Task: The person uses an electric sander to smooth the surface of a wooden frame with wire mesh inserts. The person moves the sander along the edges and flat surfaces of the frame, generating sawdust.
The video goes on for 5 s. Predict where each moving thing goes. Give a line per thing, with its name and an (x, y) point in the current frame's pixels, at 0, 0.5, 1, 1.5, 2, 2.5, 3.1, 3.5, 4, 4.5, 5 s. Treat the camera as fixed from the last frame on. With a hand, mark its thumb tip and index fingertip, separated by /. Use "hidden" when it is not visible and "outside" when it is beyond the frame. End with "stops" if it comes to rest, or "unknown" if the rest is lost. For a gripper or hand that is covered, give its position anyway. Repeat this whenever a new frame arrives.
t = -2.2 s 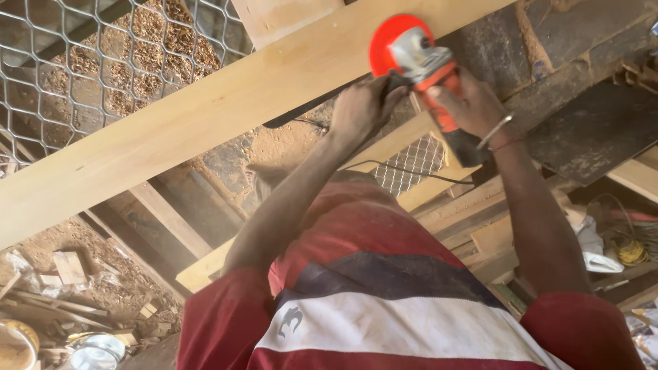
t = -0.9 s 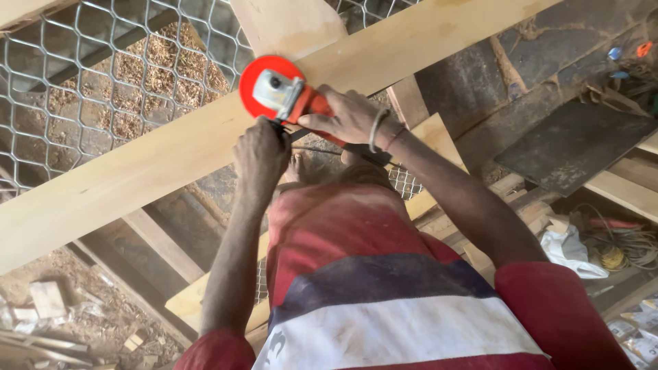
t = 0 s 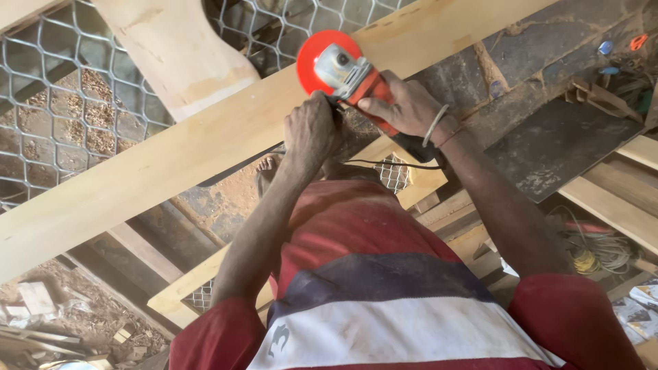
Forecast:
orange electric disc sander: (362, 86) (449, 51) (433, 44) (229, 152) (275, 123) (348, 86) (411, 79) (450, 60) (452, 67) (261, 157) (300, 168)
left hand: (333, 111)/(323, 115) (413, 65)/(412, 64) (396, 62)/(397, 62) (219, 179)/(213, 182) (264, 147)/(253, 153) (327, 115)/(311, 121) (384, 106)/(367, 109) (418, 87)/(404, 86) (414, 85)/(406, 84) (254, 187)/(244, 190) (290, 190)/(279, 192)
right hand: (362, 105)/(369, 71) (453, 60)/(450, 49) (437, 55)/(435, 50) (220, 174)/(228, 137) (277, 141)/(296, 113) (353, 105)/(355, 67) (416, 100)/(423, 70) (455, 78)/(453, 62) (455, 82)/(452, 69) (258, 184)/(273, 148) (299, 198)/(303, 149)

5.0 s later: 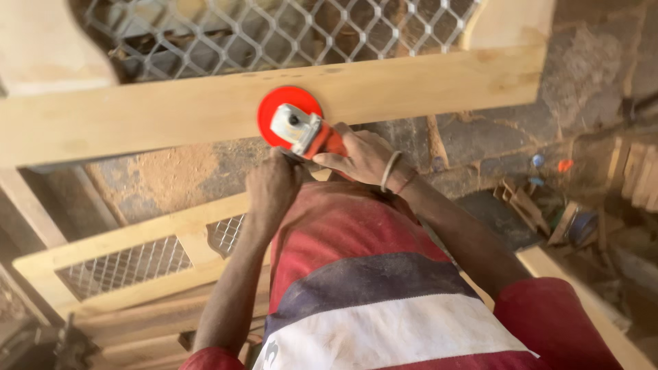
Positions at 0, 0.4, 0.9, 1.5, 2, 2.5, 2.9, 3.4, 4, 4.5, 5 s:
orange electric disc sander: (318, 139) (410, 141) (479, 133) (530, 119) (484, 57) (493, 81) outside outside (473, 111) (482, 10) outside
left hand: (297, 162)/(285, 162) (380, 155)/(364, 154) (444, 141)/(431, 135) (493, 112)/(488, 110) (454, 46)/(445, 44) (463, 74)/(454, 74) outside outside (440, 103)/(430, 101) (442, 5)/(430, 10) outside
right hand: (319, 159)/(329, 119) (413, 159)/(415, 138) (482, 147)/(484, 136) (532, 126)/(531, 123) (476, 70)/(493, 61) (489, 89)/(497, 87) outside outside/(486, 0) (469, 118)/(480, 107) (479, 19)/(490, 14) outside

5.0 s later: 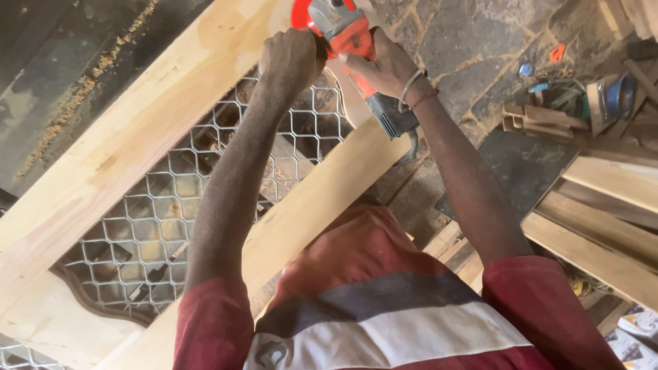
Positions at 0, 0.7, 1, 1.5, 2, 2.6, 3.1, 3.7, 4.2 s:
orange electric disc sander: (349, 40) (432, 154) (396, 82) (371, 8) (404, 81) (439, 153) (357, 217) (401, 92) (283, 30)
left hand: (317, 49)/(307, 55) (407, 154)/(388, 152) (362, 87)/(350, 93) (332, 15)/(319, 23) (364, 84)/(352, 86) (412, 151)/(392, 150) (332, 226)/(317, 225) (372, 100)/(363, 101) (254, 53)/(250, 66)
right hand: (347, 62)/(365, 47) (422, 167)/(438, 150) (391, 101)/(404, 84) (363, 28)/(381, 14) (401, 100)/(412, 84) (433, 173)/(445, 158) (355, 242)/(376, 222) (398, 113)/(408, 92) (276, 56)/(294, 26)

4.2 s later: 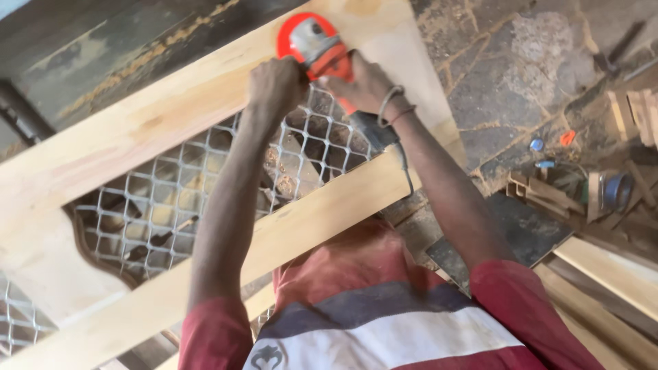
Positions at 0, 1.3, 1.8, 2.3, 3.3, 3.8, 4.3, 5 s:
orange electric disc sander: (331, 62) (345, 11) (398, 21) (273, 79) (344, 36) (284, 68) (167, 137) (314, 93)
left hand: (299, 76)/(293, 86) (312, 28)/(309, 30) (363, 25)/(355, 31) (257, 99)/(242, 106) (311, 49)/(302, 49) (263, 89)/(249, 92) (163, 163)/(158, 164) (290, 108)/(277, 114)
right hand: (323, 82)/(341, 60) (341, 32)/(358, 19) (389, 36)/(405, 28) (272, 101)/(291, 79) (338, 50)/(354, 44) (282, 89)/(304, 69) (169, 164)/(193, 123) (310, 116)/(323, 85)

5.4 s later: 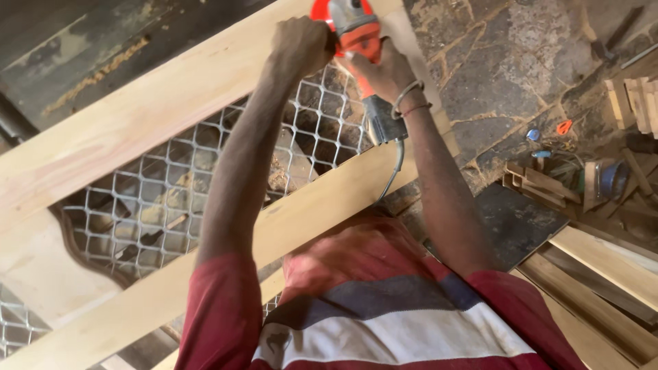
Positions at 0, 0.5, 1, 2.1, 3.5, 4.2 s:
orange electric disc sander: (360, 39) (329, 51) (209, 96) (282, 91) (200, 92) (347, 53)
left hand: (326, 47)/(325, 49) (296, 60)/(298, 63) (188, 114)/(184, 122) (260, 102)/(254, 108) (181, 116)/(164, 115) (317, 65)/(310, 69)
right hand: (352, 58)/(368, 55) (320, 70)/(338, 49) (203, 121)/(227, 94) (270, 113)/(281, 105) (193, 114)/(221, 89) (342, 70)/(358, 54)

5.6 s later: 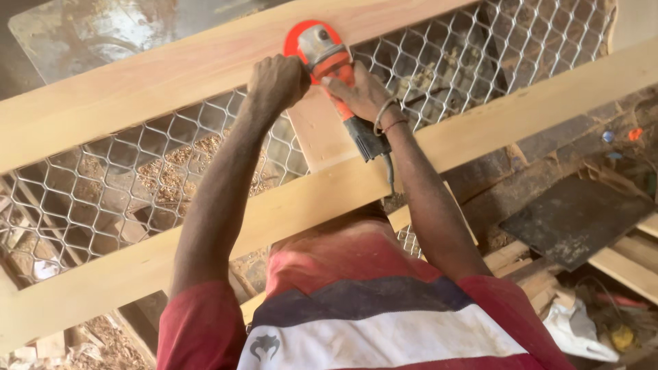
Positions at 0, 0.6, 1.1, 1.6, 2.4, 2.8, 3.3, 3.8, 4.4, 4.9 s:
orange electric disc sander: (332, 68) (233, 96) (381, 66) (346, 101) (391, 212) (365, 118) (402, 209) (381, 178) (401, 164) (411, 224)
left hand: (297, 73)/(292, 84) (214, 117)/(205, 133) (355, 79)/(347, 83) (320, 112)/(311, 122) (357, 214)/(351, 217) (338, 116)/(324, 128) (374, 209)/(361, 210) (352, 181)/(339, 182) (369, 162)/(360, 166) (382, 220)/(371, 217)
right hand: (324, 81)/(339, 75) (223, 115)/(241, 88) (381, 80)/(387, 76) (347, 119)/(360, 108) (387, 231)/(397, 207) (362, 135)/(366, 121) (397, 230)/(403, 209) (377, 197)/(386, 181) (395, 179)/(405, 164) (406, 239)/(418, 218)

